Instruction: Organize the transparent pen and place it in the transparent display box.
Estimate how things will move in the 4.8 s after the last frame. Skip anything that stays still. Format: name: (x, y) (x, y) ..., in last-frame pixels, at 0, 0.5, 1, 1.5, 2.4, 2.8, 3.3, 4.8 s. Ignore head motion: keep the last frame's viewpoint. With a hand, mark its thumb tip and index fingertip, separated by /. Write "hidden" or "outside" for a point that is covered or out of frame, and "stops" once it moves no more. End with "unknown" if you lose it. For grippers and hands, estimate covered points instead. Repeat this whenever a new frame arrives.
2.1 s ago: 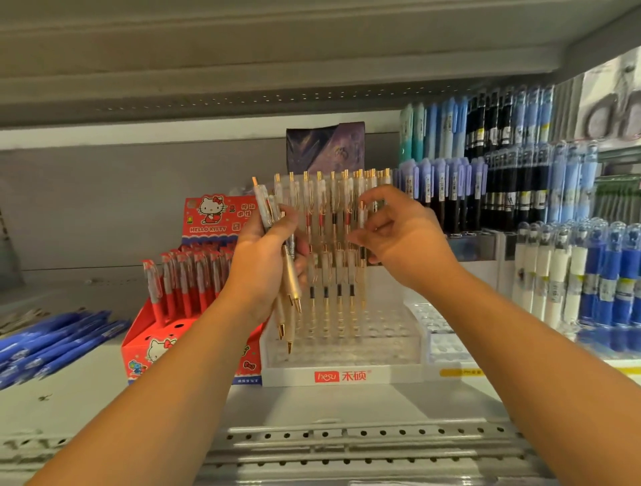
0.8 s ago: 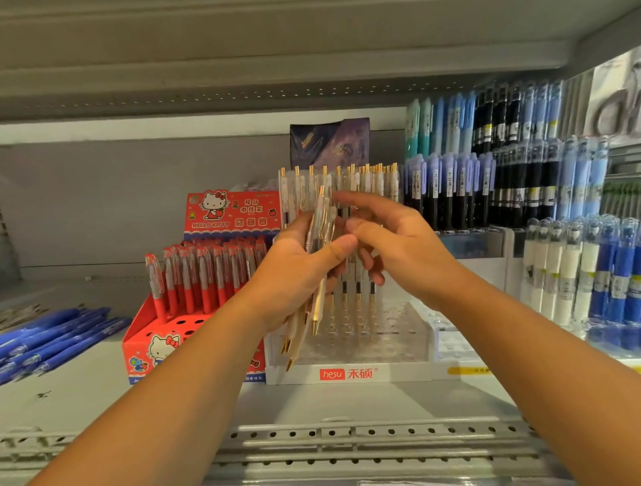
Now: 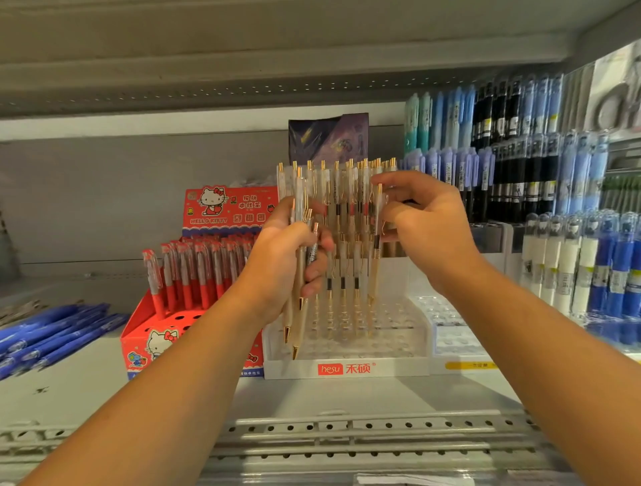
bunch of transparent pens: (299, 263) (312, 267) (314, 263) (317, 291) (320, 286) (318, 283) (318, 291) (285, 266)
transparent gold-tipped pen: (377, 240) (382, 260) (384, 276) (383, 279) (383, 279) (383, 279) (383, 279) hidden
transparent gold-tipped pen: hidden hidden hidden (340, 253) (404, 241) (398, 260) (395, 277) hidden
left hand: (313, 242)/(328, 210) (328, 229)/(329, 204) (334, 215)/(342, 199) (360, 243)/(368, 228) (336, 237)/(348, 225) (331, 236)/(341, 224) (334, 242)/(344, 230) (291, 211)/(298, 193)
right hand: (387, 210)/(370, 182) (385, 228)/(369, 209) (387, 254)/(378, 232) (345, 210)/(342, 213) (409, 195)/(391, 196) (391, 225)/(398, 213) (412, 241)/(397, 236) (290, 257)/(315, 212)

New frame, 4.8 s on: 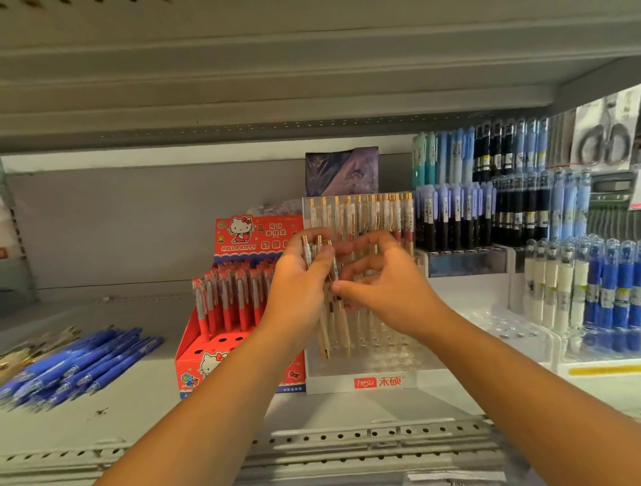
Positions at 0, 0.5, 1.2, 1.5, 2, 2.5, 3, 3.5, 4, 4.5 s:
bunch of transparent pens: (324, 293) (277, 293) (286, 297) (286, 298) (296, 306) (287, 309) hidden hidden hidden hidden
transparent gold-tipped pen: (339, 296) (324, 271) (325, 296) (321, 306) (317, 309) (313, 311) (313, 311) (313, 311) hidden hidden
transparent gold-tipped pen: hidden hidden hidden hidden (307, 301) (345, 275) (332, 293) (329, 307) (326, 310) hidden
transparent gold-tipped pen: hidden hidden hidden hidden hidden hidden (302, 307) (304, 310) (311, 294) (359, 273)
left hand: (328, 244)/(335, 229) (276, 240)/(285, 230) (288, 254)/(294, 244) (287, 258)/(292, 243) (310, 269)/(318, 250) (298, 261)/(311, 240) (301, 262)/(299, 246) (303, 265)/(301, 248) (309, 252)/(303, 239) (326, 280)/(335, 253)
right hand: (329, 284)/(349, 244) (317, 255)/(328, 224) (308, 273)/(319, 252) (315, 284)/(317, 276) (313, 271)/(318, 236) (349, 243)/(356, 228) (328, 264)/(334, 251) (323, 285)/(328, 276) (320, 281)/(333, 270) (358, 267)/(370, 232)

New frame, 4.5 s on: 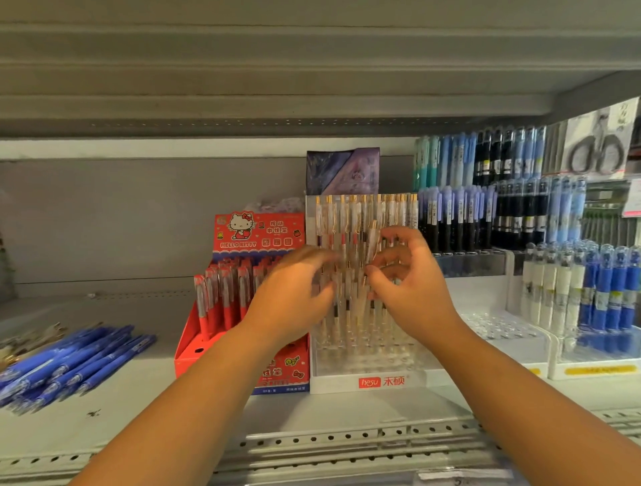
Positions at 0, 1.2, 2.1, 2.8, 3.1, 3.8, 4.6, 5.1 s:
transparent gold-tipped pen: (367, 273) (353, 303) hidden hidden hidden hidden hidden hidden
bunch of transparent pens: (25, 345) (25, 345) (25, 345) outside outside outside outside outside
left hand: (332, 278)/(341, 251) (326, 301)/(331, 251) outside (19, 338)/outside (9, 355)/(0, 366) (2, 360)/outside outside outside
right hand: (365, 266)/(379, 231) (361, 287)/(354, 267) (1, 377)/(14, 360) (17, 333)/(28, 335) (7, 344)/(13, 338) (11, 338)/(4, 326) (23, 331)/outside (22, 332)/outside

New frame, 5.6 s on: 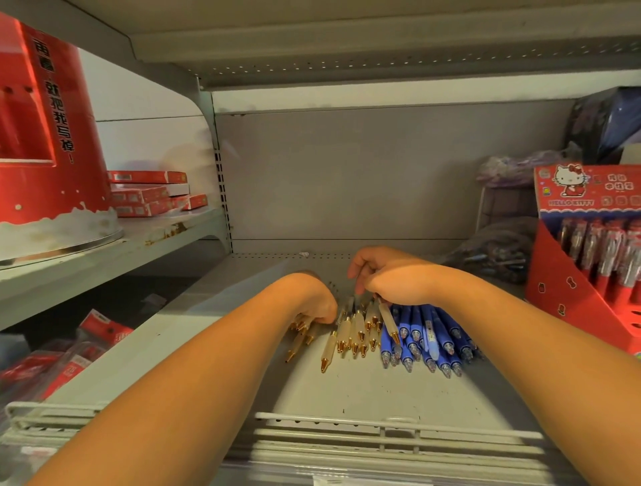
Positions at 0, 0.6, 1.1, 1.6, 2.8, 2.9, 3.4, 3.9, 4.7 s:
bunch of transparent pens: (312, 321) (313, 324) (304, 309) (346, 243) outside outside outside outside outside
transparent gold-tipped pen: (384, 311) (380, 313) (365, 287) (387, 242) outside outside outside outside outside
left hand: (315, 314)/(314, 314) (329, 332)/(316, 325) (318, 316)/(307, 312) (374, 244)/(366, 240) outside outside outside outside outside
right hand: (367, 284)/(349, 277) (361, 286)/(345, 278) (364, 275)/(344, 251) (398, 218)/(395, 202) outside outside outside outside outside

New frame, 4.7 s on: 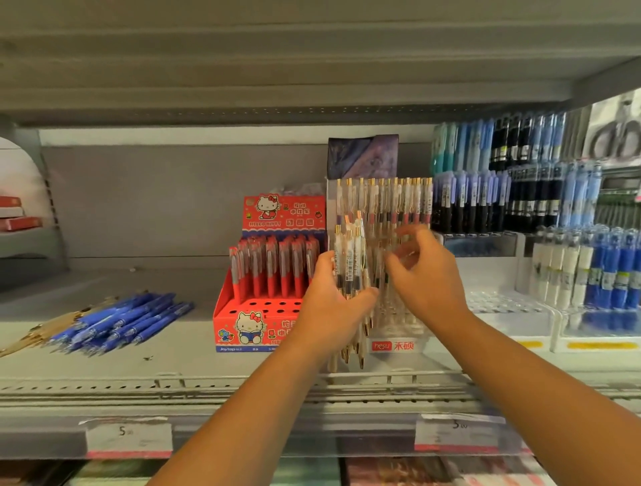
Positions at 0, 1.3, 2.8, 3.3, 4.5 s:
transparent gold-tipped pen: hidden hidden (361, 279) (394, 270) (400, 280)
left hand: (378, 287)/(363, 249) (371, 275)/(359, 250) (371, 281)/(368, 254) (364, 276)/(359, 253) (373, 279)/(361, 257)
right hand: (384, 251)/(393, 232) (399, 250)/(411, 213) (364, 269)/(359, 254) (404, 241)/(409, 229) (397, 257)/(405, 247)

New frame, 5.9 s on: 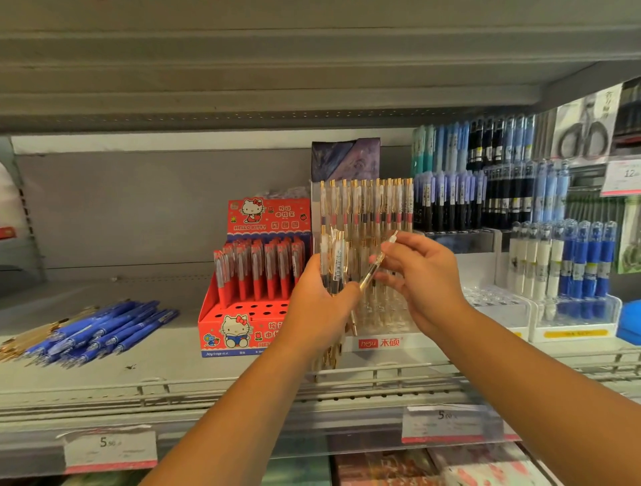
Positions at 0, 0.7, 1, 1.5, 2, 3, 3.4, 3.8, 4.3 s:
bunch of transparent pens: (335, 291) (333, 288) (337, 288) (338, 286) (339, 282) (345, 274) (363, 277) (372, 285) (375, 286)
transparent gold-tipped pen: (373, 269) (419, 252) (406, 262) (406, 281) hidden hidden hidden hidden hidden
transparent gold-tipped pen: hidden hidden hidden hidden hidden (420, 260) (434, 255) (419, 278) (419, 281)
left hand: (356, 282)/(354, 254) (353, 282)/(352, 254) (354, 287)/(356, 264) (356, 284)/(350, 253) (383, 274)/(356, 245) (361, 256)/(360, 244) (382, 264)/(375, 245) (392, 279)/(387, 262) (401, 276)/(378, 256)
right hand: (381, 245)/(388, 234) (435, 231)/(433, 212) (416, 238)/(415, 218) (401, 259)/(399, 242) (390, 258)/(396, 228) (423, 230)/(425, 221) (424, 226)/(435, 220) (406, 249)/(403, 247) (421, 242)/(415, 232)

